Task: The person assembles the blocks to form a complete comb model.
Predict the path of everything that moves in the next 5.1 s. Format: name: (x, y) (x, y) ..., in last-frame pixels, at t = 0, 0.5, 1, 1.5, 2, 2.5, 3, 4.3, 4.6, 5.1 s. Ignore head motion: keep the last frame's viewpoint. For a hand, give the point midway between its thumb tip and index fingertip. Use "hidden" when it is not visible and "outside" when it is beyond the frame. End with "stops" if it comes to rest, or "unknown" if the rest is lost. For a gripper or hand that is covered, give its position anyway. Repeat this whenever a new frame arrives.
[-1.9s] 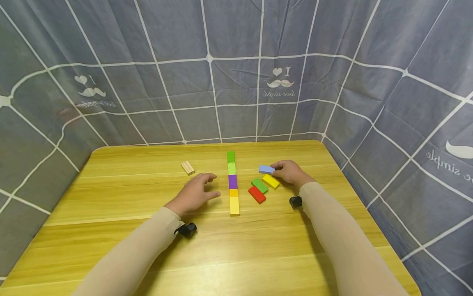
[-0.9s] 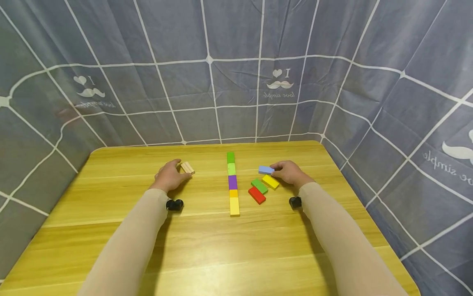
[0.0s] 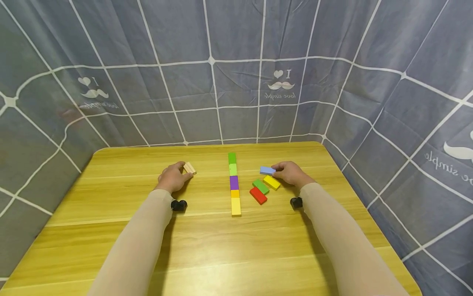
natural wood block: (189, 168) (189, 168) (189, 168) (189, 169) (191, 173) (205, 188) (220, 207) (235, 226) stops
left hand: (186, 168) (185, 167) (185, 168) (185, 168) (188, 173) (202, 189) (216, 209) (231, 228) stops

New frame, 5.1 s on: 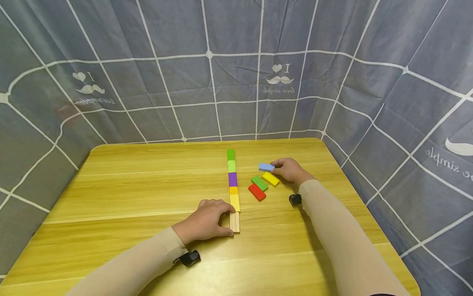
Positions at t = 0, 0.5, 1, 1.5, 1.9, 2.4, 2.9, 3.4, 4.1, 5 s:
light blue block: (267, 167) (267, 167) (267, 167) (267, 167) (267, 167) (267, 167) (267, 167) (267, 167) (266, 167) (259, 160)
left hand: (231, 224) (232, 225) (231, 224) (232, 216) (233, 209) (234, 203) (233, 200) unknown

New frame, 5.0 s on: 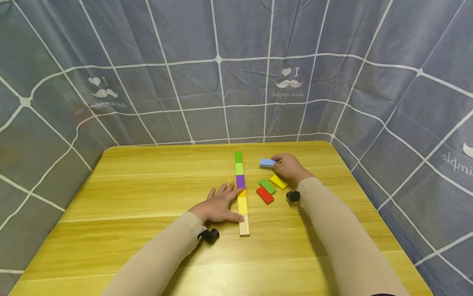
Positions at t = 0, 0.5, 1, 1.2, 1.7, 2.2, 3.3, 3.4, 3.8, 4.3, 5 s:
light blue block: (268, 163) (261, 157) (256, 154) (254, 154) (252, 155) stops
right hand: (270, 162) (264, 156) (258, 153) (256, 152) stops

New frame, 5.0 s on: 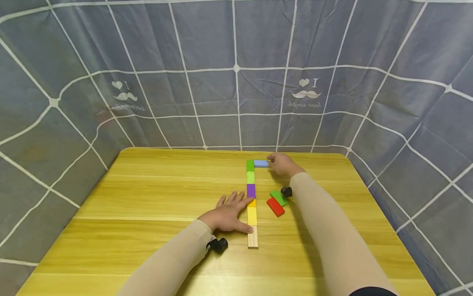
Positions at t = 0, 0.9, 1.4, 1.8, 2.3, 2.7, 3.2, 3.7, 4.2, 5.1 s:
bright yellow block: (287, 191) (287, 191) (290, 194) (290, 194) (290, 194) (291, 194) (291, 192) (291, 189) (287, 182) (272, 175)
right hand: (265, 162) (288, 191) (290, 197) (290, 196) (290, 196) (290, 197) (292, 196) (292, 190) (288, 182) (274, 174)

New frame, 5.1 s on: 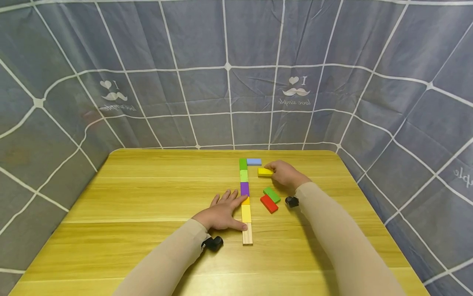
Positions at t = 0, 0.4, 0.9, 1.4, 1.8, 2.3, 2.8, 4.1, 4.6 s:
bright yellow block: (265, 173) (261, 171) (258, 171) stops
right hand: (267, 172) (264, 170) (261, 172) (260, 171) (260, 172) (258, 171) (258, 171) (267, 188) (268, 192)

